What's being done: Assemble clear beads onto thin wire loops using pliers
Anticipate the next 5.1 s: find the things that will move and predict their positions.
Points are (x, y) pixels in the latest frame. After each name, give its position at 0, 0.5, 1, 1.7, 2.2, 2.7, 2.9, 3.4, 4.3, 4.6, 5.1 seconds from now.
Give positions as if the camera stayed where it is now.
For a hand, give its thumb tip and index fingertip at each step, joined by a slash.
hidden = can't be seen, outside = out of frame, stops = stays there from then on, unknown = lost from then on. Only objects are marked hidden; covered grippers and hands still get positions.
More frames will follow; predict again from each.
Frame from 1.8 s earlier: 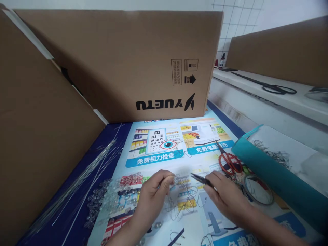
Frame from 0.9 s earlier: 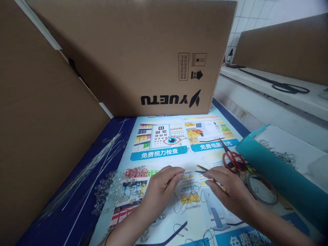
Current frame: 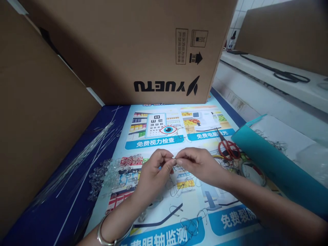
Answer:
looped thin wire ornament with clear bead: (177, 176) (180, 176) (179, 175) (181, 174) (183, 175) (182, 176) (183, 176) (183, 177) (183, 180) stops
left hand: (174, 160)/(173, 159) (176, 161)/(174, 159) (174, 162)/(175, 163) (168, 154)/(171, 154) (175, 161)/(179, 162) (174, 164)/(178, 167) (174, 164)/(178, 167) (172, 171)/(173, 177) (169, 174)/(177, 174) stops
right hand: (180, 160)/(177, 165) (180, 158)/(180, 160) (179, 158)/(178, 161) (192, 157)/(191, 160) (189, 158)/(187, 160) (186, 159)/(183, 160) (185, 160)/(182, 162) (186, 160)/(183, 162) (182, 162)/(180, 165) (183, 161)/(180, 163) (181, 166)/(178, 167)

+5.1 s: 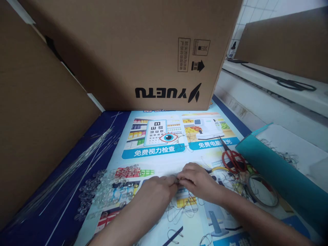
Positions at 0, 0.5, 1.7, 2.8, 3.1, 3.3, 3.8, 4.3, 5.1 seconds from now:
looped thin wire ornament with clear bead: (183, 200) (184, 200) (185, 200) (185, 198) (188, 196) (189, 196) (187, 200) (177, 204) (178, 204)
left hand: (169, 189)/(178, 188) (169, 192)/(176, 193) (170, 194)/(179, 192) (170, 194)/(183, 190) (175, 188)/(175, 193) (177, 183)/(178, 182) (184, 179)/(181, 182) (181, 184)/(177, 191) (186, 182)/(182, 187)
right hand: (181, 180)/(178, 181) (185, 180)/(184, 183) (186, 179)/(184, 181) (185, 176)/(183, 178) (191, 171)/(188, 173) (191, 174)/(187, 177) (196, 189)/(198, 199) (186, 225)/(183, 228) (191, 221)/(188, 221)

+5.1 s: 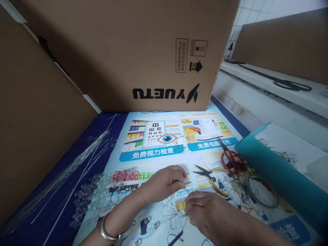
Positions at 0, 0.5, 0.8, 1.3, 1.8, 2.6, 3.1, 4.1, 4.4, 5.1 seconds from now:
looped thin wire ornament with clear bead: (177, 207) (178, 207) (182, 206) (182, 207) (183, 211) (181, 214) (182, 212) (183, 211) (185, 211) (185, 208)
left hand: (186, 184)/(181, 190) (186, 183)/(184, 188) (183, 183)/(185, 187) (182, 183)/(183, 188) (182, 185)/(184, 190) (184, 186)/(181, 192) (182, 185)/(181, 190) (183, 191)/(186, 193) (182, 190)/(186, 194) (180, 190)/(183, 192)
right hand: (191, 225)/(189, 224) (194, 216)/(189, 221) (192, 191)/(187, 192) (192, 190)/(184, 188) (192, 193)/(183, 189) (193, 201)/(184, 199) (193, 194)/(184, 193) (189, 189)/(187, 189) (188, 190)/(188, 190) (210, 177)/(208, 172)

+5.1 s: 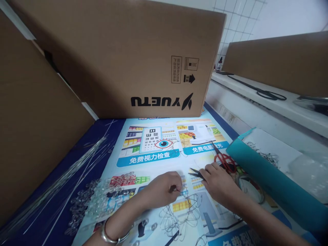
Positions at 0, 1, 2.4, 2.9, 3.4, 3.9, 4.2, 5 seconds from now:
yellow-handled pliers: (201, 176) (212, 176) (190, 190) (190, 190) stops
left hand: (175, 192)/(178, 193) (176, 190)/(179, 194) (177, 181)/(177, 187) (180, 181)/(180, 185) (178, 183)/(178, 187) stops
right hand: (203, 179)/(202, 174) (217, 166)/(202, 164) (201, 195)/(192, 189) (202, 196)/(193, 188) (202, 199)/(193, 189) (201, 201)/(192, 188) (200, 200)/(191, 188) (198, 201)/(191, 188)

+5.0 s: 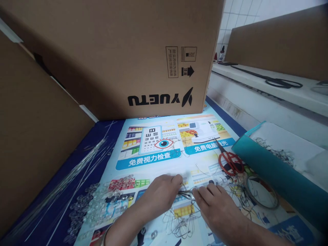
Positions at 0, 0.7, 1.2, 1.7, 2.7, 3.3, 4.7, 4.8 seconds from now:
yellow-handled pliers: (191, 195) (192, 195) (191, 195) (191, 195) (192, 195) (203, 177) (207, 179) (207, 179)
right hand: (202, 205)/(193, 191) (204, 204)/(194, 191) (202, 205)/(193, 193) (201, 205)/(194, 193) (201, 203)/(195, 196) (205, 182)/(201, 174) (196, 218)/(186, 210) (197, 218)/(186, 209)

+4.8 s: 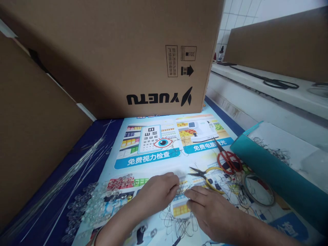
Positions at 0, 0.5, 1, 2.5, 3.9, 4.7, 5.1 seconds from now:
left hand: (177, 186)/(177, 191) (178, 185)/(178, 189) (181, 187)/(182, 190) (183, 189)/(183, 194) (183, 188)/(183, 193) (184, 193)/(183, 199) (183, 194)/(183, 202)
right hand: (196, 216)/(185, 207) (198, 211)/(188, 208) (199, 210)/(190, 208) (195, 210)/(189, 209) stops

